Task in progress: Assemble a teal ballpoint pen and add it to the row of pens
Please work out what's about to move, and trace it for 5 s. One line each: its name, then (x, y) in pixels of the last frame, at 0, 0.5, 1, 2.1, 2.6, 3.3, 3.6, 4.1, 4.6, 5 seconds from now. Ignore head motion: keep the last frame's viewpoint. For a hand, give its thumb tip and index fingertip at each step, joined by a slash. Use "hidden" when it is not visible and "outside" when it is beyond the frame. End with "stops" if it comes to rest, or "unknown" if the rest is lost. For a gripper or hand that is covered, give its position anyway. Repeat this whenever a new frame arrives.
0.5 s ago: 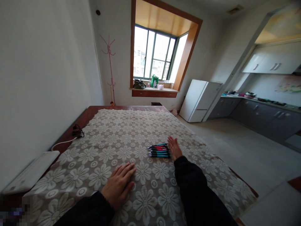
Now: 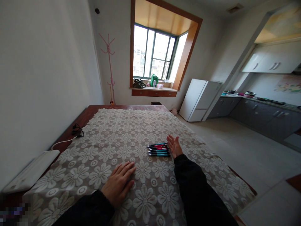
right hand: (178, 135)/(169, 135) (178, 137)/(168, 137) (179, 137)/(169, 137) (181, 138)/(169, 136) (181, 137)/(169, 134) (163, 155)/(168, 143) (161, 160)/(168, 144) (160, 158)/(167, 144) (160, 158)/(167, 144) (159, 158)/(163, 139)

